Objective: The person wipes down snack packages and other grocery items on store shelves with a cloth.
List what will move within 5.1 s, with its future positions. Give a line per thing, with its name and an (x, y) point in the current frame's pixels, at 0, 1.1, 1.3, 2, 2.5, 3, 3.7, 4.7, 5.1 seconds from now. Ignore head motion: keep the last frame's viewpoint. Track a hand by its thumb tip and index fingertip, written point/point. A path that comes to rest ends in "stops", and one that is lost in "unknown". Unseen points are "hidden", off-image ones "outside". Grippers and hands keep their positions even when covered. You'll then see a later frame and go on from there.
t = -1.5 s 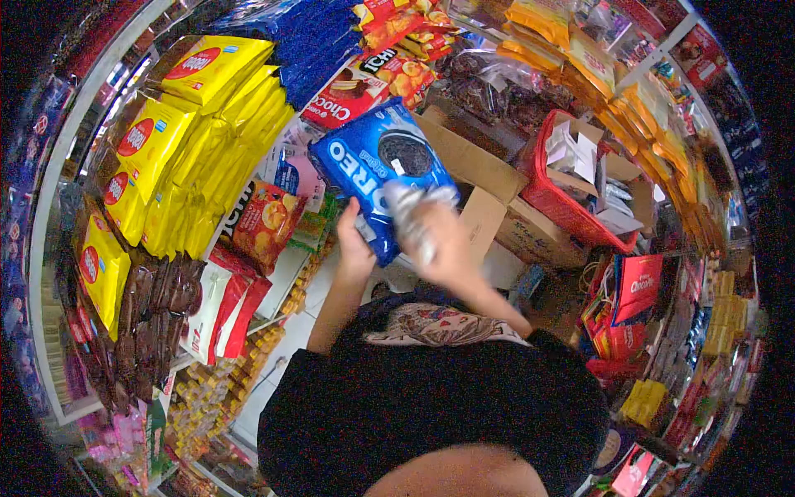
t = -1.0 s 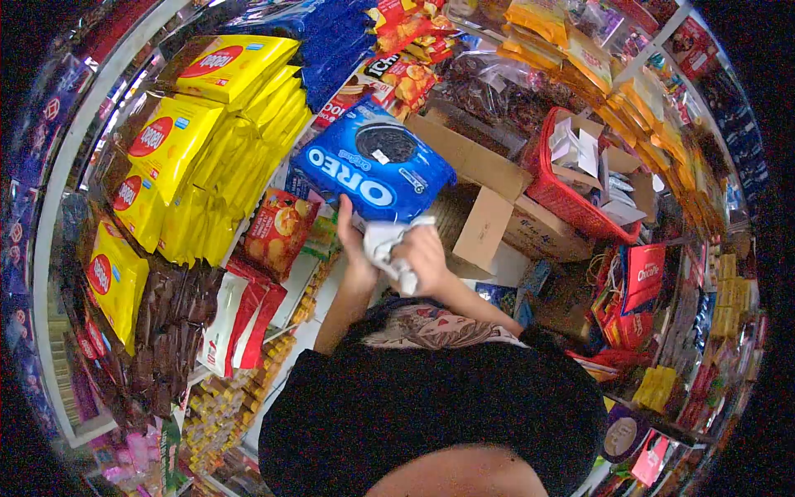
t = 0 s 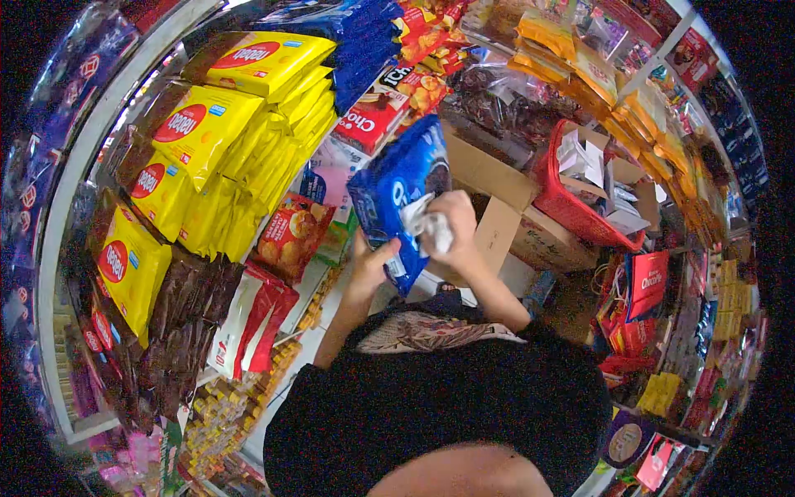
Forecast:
blue Oreo package: (397, 193) (395, 242) (387, 250) (389, 237) (386, 229) (384, 212) (452, 160) (501, 183) (497, 194)
white cloth: (427, 226) (436, 180) (412, 207) (407, 182) (435, 230) (456, 261) (510, 187) (572, 182) (569, 173)
left hand: (393, 241)/(388, 213) (388, 264)/(389, 234) (396, 257)/(394, 230) (381, 250)/(380, 228) (361, 244)/(368, 228) (339, 228)/(358, 215) (506, 192)/(474, 154) (473, 192)/(495, 169) (467, 190)/(490, 172)
right hand: (419, 231)/(428, 210) (438, 186)/(442, 176) (411, 214)/(414, 202) (411, 195)/(414, 184) (437, 207)/(435, 203) (448, 220)/(434, 208) (505, 216)/(515, 192) (568, 139)/(563, 136) (565, 154)/(565, 149)

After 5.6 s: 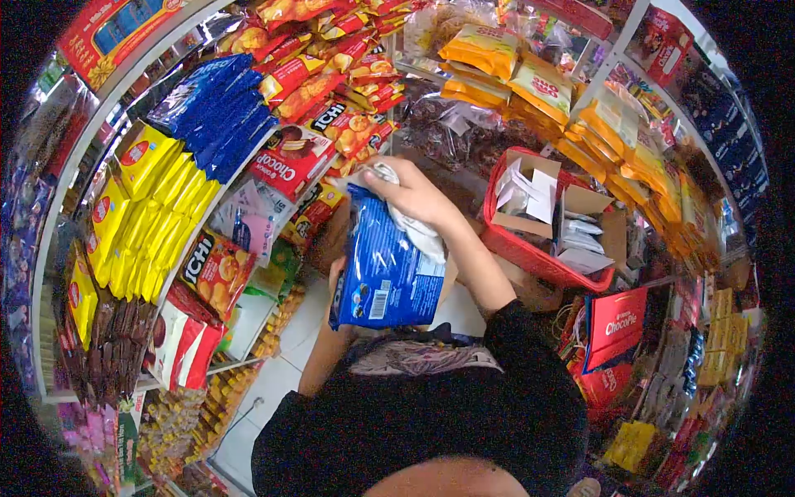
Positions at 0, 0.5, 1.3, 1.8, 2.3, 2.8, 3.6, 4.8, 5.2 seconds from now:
blue Oreo package: (388, 263) (362, 256) (355, 179) (208, 64) (184, 83) stops
white cloth: (407, 214) (372, 228) (380, 273) (210, 123) (288, 60) (347, 162) (460, 270) (439, 176) (421, 201)
red and yellow Ichi snack bag: (293, 9) (293, 9) (293, 9) (293, 9) (289, 5) (331, 56) (369, 218) (398, 243) (389, 238)
left hand: (327, 271)/(355, 254) (323, 248)/(357, 240) (319, 314)/(319, 244) (236, 323)/(243, 281) (215, 303)/(232, 281) (264, 227)/(293, 213) (347, 235)/(367, 226) (391, 267)/(384, 243) (384, 263)/(376, 238)
right hand: (364, 176)/(366, 180) (381, 247)/(381, 232) (380, 235)/(390, 203) (193, 64)/(186, 94) (278, 16)/(265, 39) (345, 74)/(338, 76) (476, 240)/(481, 242) (426, 182)/(435, 177) (411, 212)/(420, 200)

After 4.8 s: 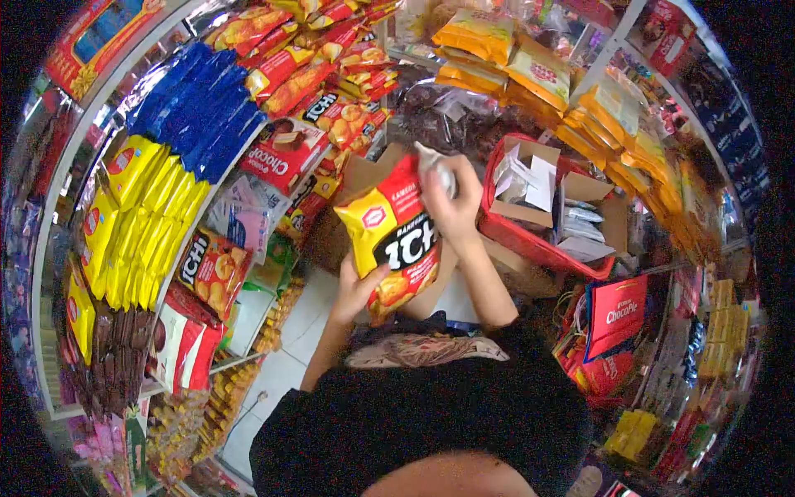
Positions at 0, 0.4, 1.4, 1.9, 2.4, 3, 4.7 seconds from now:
white cloth: (436, 170) (417, 197) (459, 213) (401, 256) (438, 199) (434, 197) (317, 36)
red and yellow Ichi snack bag: (395, 239) (386, 234) (402, 251) (366, 219) (390, 237) (406, 256) outside
left hand: (388, 265)/(380, 240) (381, 260)/(372, 235) (356, 257)/(372, 251) (346, 244)/(359, 235) (375, 257)/(372, 241) (405, 279)/(400, 261) (283, 315)/(289, 298)
right hand: (422, 177)/(432, 171) (407, 208)/(416, 195) (440, 218)/(447, 199) (389, 286)/(387, 270) (428, 201)/(430, 196) (425, 199)/(431, 197) outside

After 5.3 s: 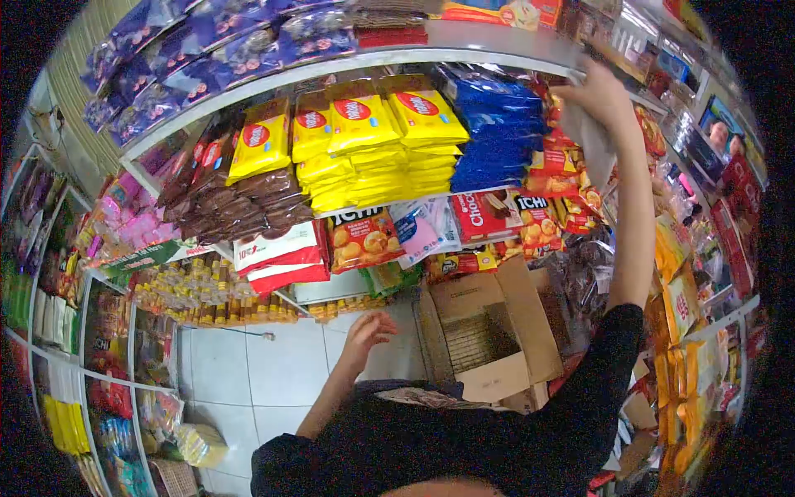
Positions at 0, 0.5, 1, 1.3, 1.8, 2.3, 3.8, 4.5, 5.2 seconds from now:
white cloth: (586, 134) (458, 60) (464, 127) (431, 279) (396, 412) (400, 421) (415, 364) (409, 329) (417, 369)
pack of pink-tipped incense sticks: (391, 10) outside (433, 40) (432, 116) (406, 354) (397, 339) (406, 351) (398, 339) (393, 322)
left hand: (377, 320)/(387, 315) (313, 339)/(325, 334) (288, 287)/(303, 272) (306, 150)/(387, 133) (336, 392)/(433, 345) (376, 390)/(428, 339) (394, 394)/(399, 362) (391, 391)/(383, 352) (396, 382)/(372, 341)
right hand: (566, 90)/(578, 64) (431, 20)/outside (472, 104)/(448, 40) (438, 264)/(430, 235) (399, 409)/(396, 401) (393, 420)/(388, 416) (411, 374)/(411, 358) (407, 331)/(407, 321) (409, 379)/(419, 347)

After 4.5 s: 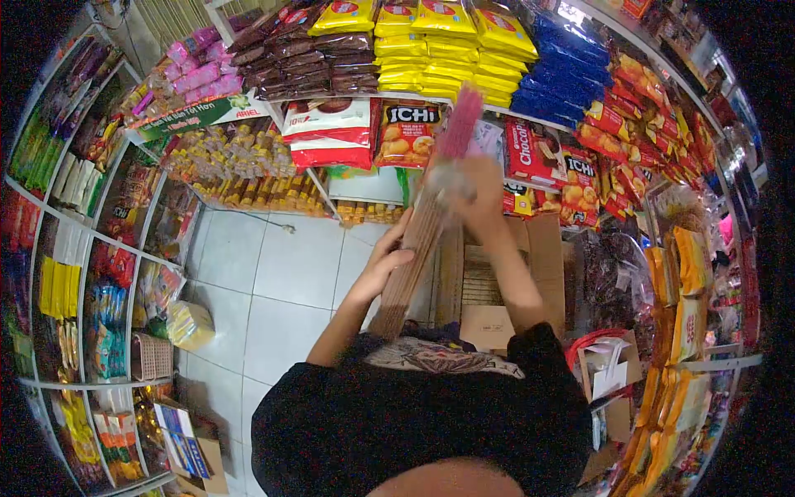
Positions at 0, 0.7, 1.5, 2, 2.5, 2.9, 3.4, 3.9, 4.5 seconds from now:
white cloth: (447, 184) (442, 233) (477, 231) (453, 296) (428, 193) (429, 281) (427, 237) (433, 167) (485, 180)
pack of pink-tipped incense sticks: (427, 217) (428, 193) (430, 217) (402, 205) (439, 225) (424, 207) (436, 209) (436, 218) (443, 224)
left hand: (408, 255)/(411, 217) (418, 240)/(406, 192) (389, 223)/(417, 219) (365, 202)/(410, 198) (401, 223)/(420, 210) (386, 214)/(417, 211) (395, 229)/(408, 214) (404, 244)/(412, 209) (423, 257)/(419, 213)
right hand: (445, 185)/(448, 174) (432, 242)/(452, 209) (458, 238)/(471, 217) (446, 317)/(444, 297) (431, 215)/(427, 186) (405, 320)/(392, 299) (416, 257)/(403, 237) (433, 181)/(434, 152) (473, 192)/(483, 176)

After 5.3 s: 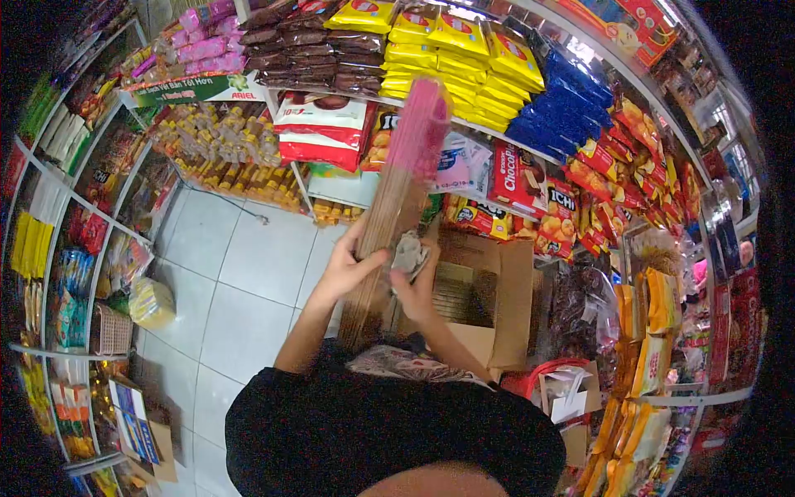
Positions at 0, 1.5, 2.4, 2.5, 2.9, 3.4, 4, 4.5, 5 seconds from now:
white cloth: (409, 255) (333, 266) (366, 163) (379, 149) (466, 129) (442, 270) (459, 292) (557, 124) (439, 313)
pack of pink-tipped incense sticks: (394, 214) (306, 178) (336, 175) (342, 177) (379, 190) (429, 185) (436, 179) (447, 212) (430, 183)
left hand: (390, 256)/(380, 213) (284, 201)/(307, 196) (309, 204)/(328, 202) (313, 205)/(331, 205) (346, 221)/(358, 213) (397, 214)/(407, 210) (411, 220)/(419, 211) (419, 238)/(427, 230) (412, 218)/(415, 208)
right hand: (395, 265)/(416, 235) (328, 272)/(328, 262) (354, 174)/(364, 154) (367, 157)/(379, 137) (452, 128)/(466, 118) (430, 267)/(440, 261) (450, 279)/(460, 275) (541, 119)/(552, 118) (415, 321)/(439, 288)

